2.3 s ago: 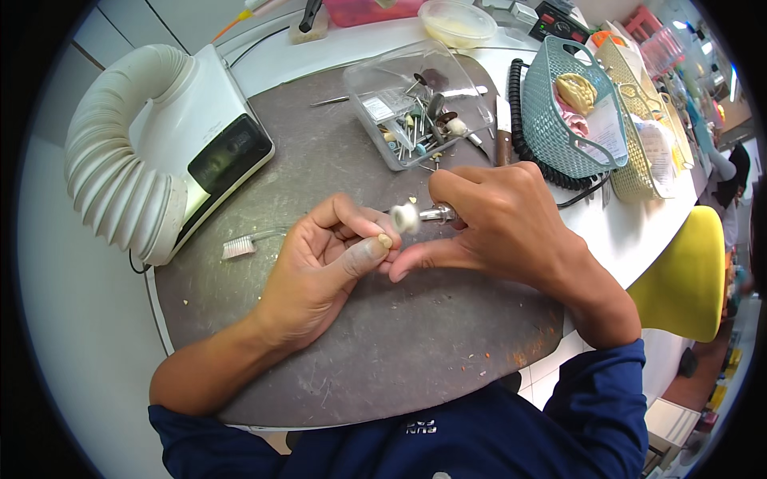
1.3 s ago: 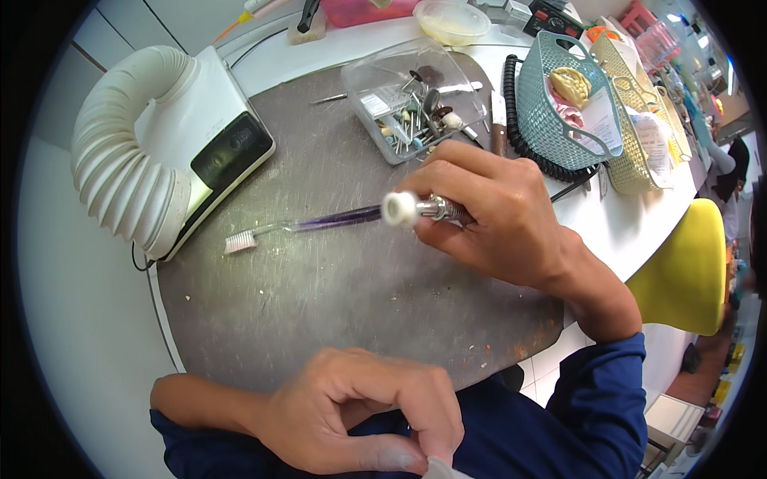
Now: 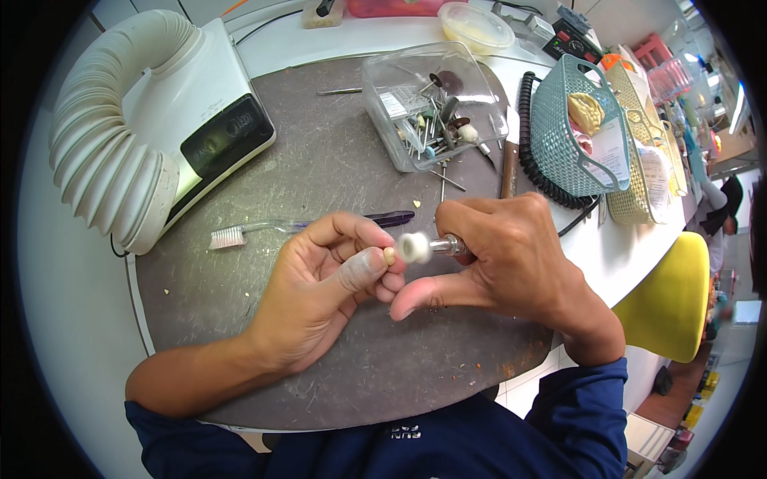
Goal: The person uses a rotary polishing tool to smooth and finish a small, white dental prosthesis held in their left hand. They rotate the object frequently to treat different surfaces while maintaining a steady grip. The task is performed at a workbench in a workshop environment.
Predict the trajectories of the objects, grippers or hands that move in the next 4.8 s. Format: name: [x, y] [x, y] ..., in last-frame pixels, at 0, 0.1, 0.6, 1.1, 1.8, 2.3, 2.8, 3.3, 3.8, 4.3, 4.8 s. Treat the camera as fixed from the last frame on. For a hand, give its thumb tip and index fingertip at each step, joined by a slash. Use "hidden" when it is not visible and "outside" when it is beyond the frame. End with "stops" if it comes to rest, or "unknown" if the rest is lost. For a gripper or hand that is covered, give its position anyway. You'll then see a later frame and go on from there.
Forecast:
rotary handpiece with white polishing wheel: [449, 245] [447, 245] [440, 253] [440, 241] [438, 249] [438, 256] [447, 238] [441, 244] [440, 243] [460, 229] [457, 237]
left hand: [381, 258]/[376, 242] [381, 256]/[375, 241] [384, 262]/[377, 250] [377, 264]/[380, 250] [388, 256]/[374, 252] [384, 259]/[378, 248] [380, 266]/[380, 245] [387, 260]/[373, 241] [389, 262]/[374, 243] [381, 254]/[390, 239] [377, 250]/[397, 243]
right hand: [402, 309]/[477, 249] [402, 309]/[476, 252] [396, 314]/[466, 253] [404, 302]/[472, 248] [402, 303]/[467, 247] [402, 301]/[468, 245] [400, 306]/[475, 244] [401, 302]/[470, 249] [401, 303]/[467, 250] [423, 252]/[467, 237] [423, 260]/[468, 245]

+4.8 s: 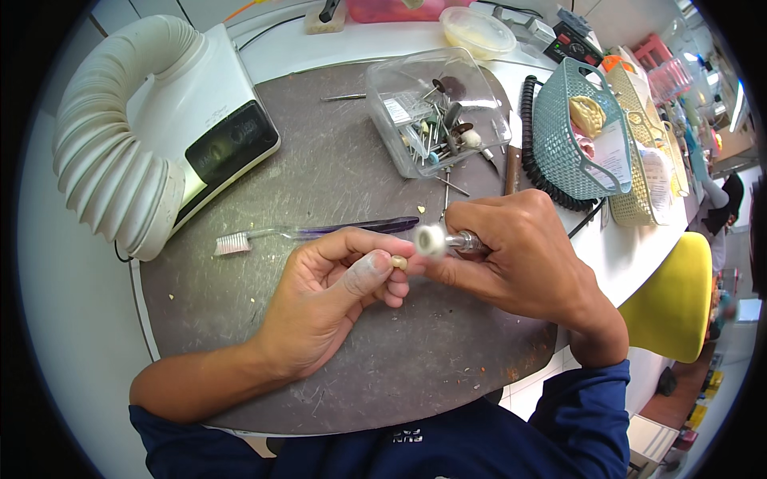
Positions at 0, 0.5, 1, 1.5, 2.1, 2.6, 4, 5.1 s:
rotary handpiece with white polishing wheel: [461, 242] [464, 237] [462, 236] [479, 243] [463, 258] [460, 264] [459, 257] [455, 271]
small ivory dental crown: [399, 262] [397, 258] [398, 259] [399, 256] [411, 271] [415, 279] [419, 281] hidden
left hand: [383, 255]/[402, 249] [385, 263]/[397, 243] [388, 270]/[394, 244] [396, 269]/[400, 244] [409, 282]/[405, 257] [406, 287]/[400, 270] [417, 286]/[397, 275] [415, 291]/[394, 275]
right hand: [428, 265]/[472, 249] [433, 259]/[466, 244] [430, 256]/[462, 242] [435, 269]/[488, 246] [418, 310]/[484, 259] [413, 317]/[479, 262] [418, 311]/[481, 258] [418, 310]/[475, 265]

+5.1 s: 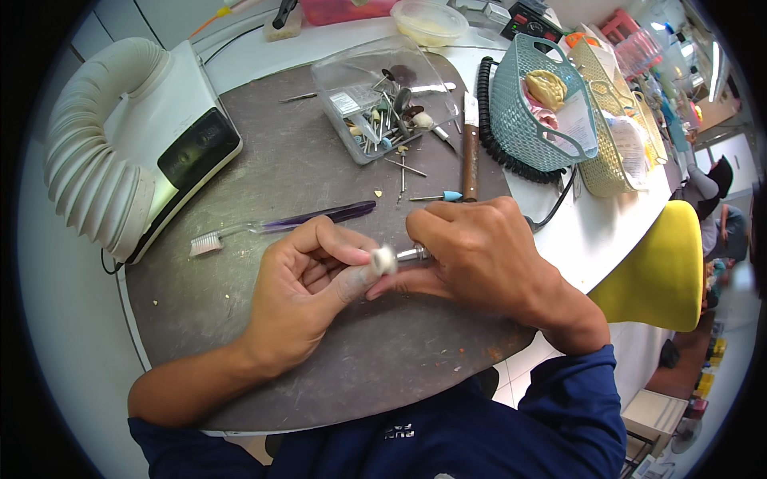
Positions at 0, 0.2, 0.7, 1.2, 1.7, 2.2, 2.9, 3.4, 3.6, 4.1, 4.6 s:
rotary handpiece with white polishing wheel: [418, 253] [413, 264] [424, 261] [425, 249] [428, 246] [425, 245] [423, 250] [425, 250] [426, 244] [451, 235] [450, 236]
small ivory dental crown: hidden hidden hidden [384, 270] [383, 265] [377, 262] [375, 263] [376, 262] [380, 265] [375, 254] [380, 256]
left hand: [376, 273]/[353, 259] [373, 279]/[356, 264] [385, 284]/[357, 266] [388, 279]/[349, 244] [382, 274]/[352, 242] [378, 270]/[354, 240] [380, 270]/[354, 242] [376, 266]/[355, 241] [379, 271]/[357, 244] [375, 263]/[367, 239] [375, 271]/[373, 246]
right hand: [384, 294]/[440, 245] [382, 301]/[437, 250] [389, 299]/[446, 251] [388, 294]/[449, 246] [394, 294]/[452, 247] [384, 294]/[447, 244] [381, 297]/[444, 247] [382, 296]/[445, 246] [386, 291]/[451, 244] [404, 284]/[465, 237] [402, 258]/[459, 238]

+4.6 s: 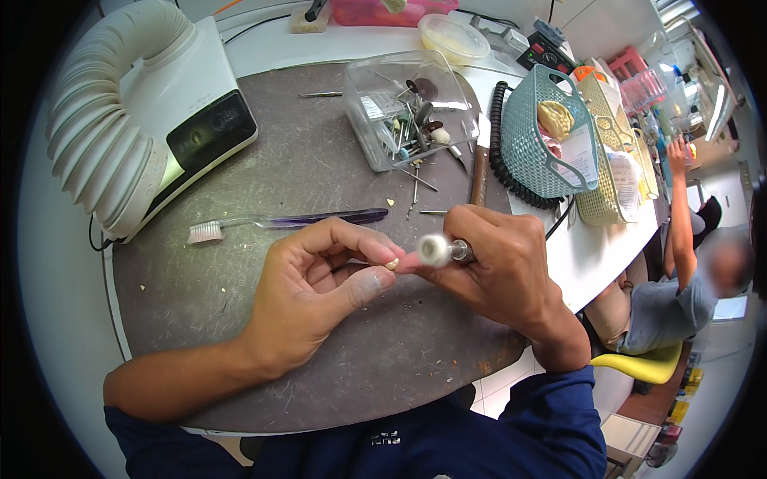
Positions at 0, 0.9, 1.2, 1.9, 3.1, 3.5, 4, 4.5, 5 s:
rotary handpiece with white polishing wheel: [458, 250] [461, 253] [447, 257] [442, 254] [432, 263] [432, 263] [432, 257] [431, 262] [448, 234]
left hand: [386, 277]/[386, 253] [384, 276]/[384, 242] [382, 277]/[379, 247] [381, 271]/[379, 251] [385, 273]/[370, 266] [384, 275]/[371, 267] [385, 273]/[372, 265] [386, 271]/[377, 264] [384, 268]/[376, 255]
right hand: [409, 267]/[466, 253] [415, 270]/[463, 250] [399, 301]/[464, 260] [394, 299]/[458, 257] [391, 314]/[449, 263] [391, 310]/[452, 264] [388, 303]/[455, 260] [387, 309]/[452, 263] [399, 291]/[461, 243]

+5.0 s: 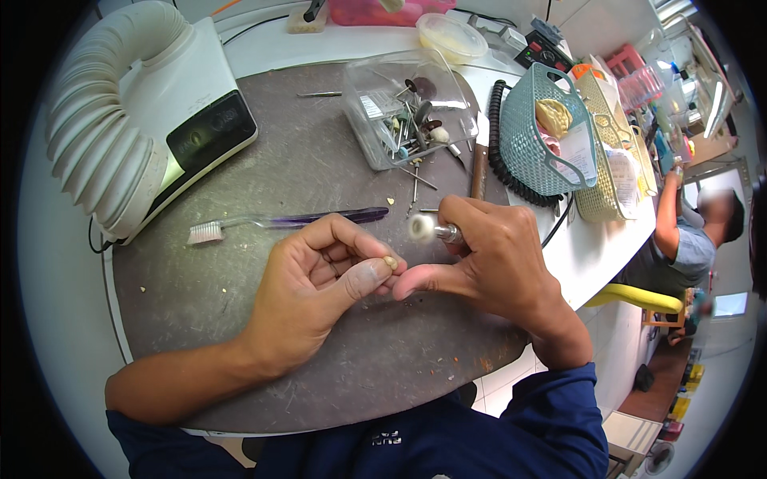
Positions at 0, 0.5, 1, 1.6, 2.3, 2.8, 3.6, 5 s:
rotary handpiece with white polishing wheel: [448, 232] [450, 253] [428, 265] [429, 258] [431, 266] [431, 267] [432, 260] [433, 261]
left hand: [385, 267]/[376, 254] [383, 271]/[374, 255] [390, 282]/[368, 269] stops
right hand: [399, 290]/[461, 241] [404, 303]/[458, 251] [387, 313]/[448, 264] [385, 308]/[449, 263] [386, 310]/[449, 265] [386, 310]/[449, 265] [387, 306]/[451, 262] [387, 304]/[453, 262]

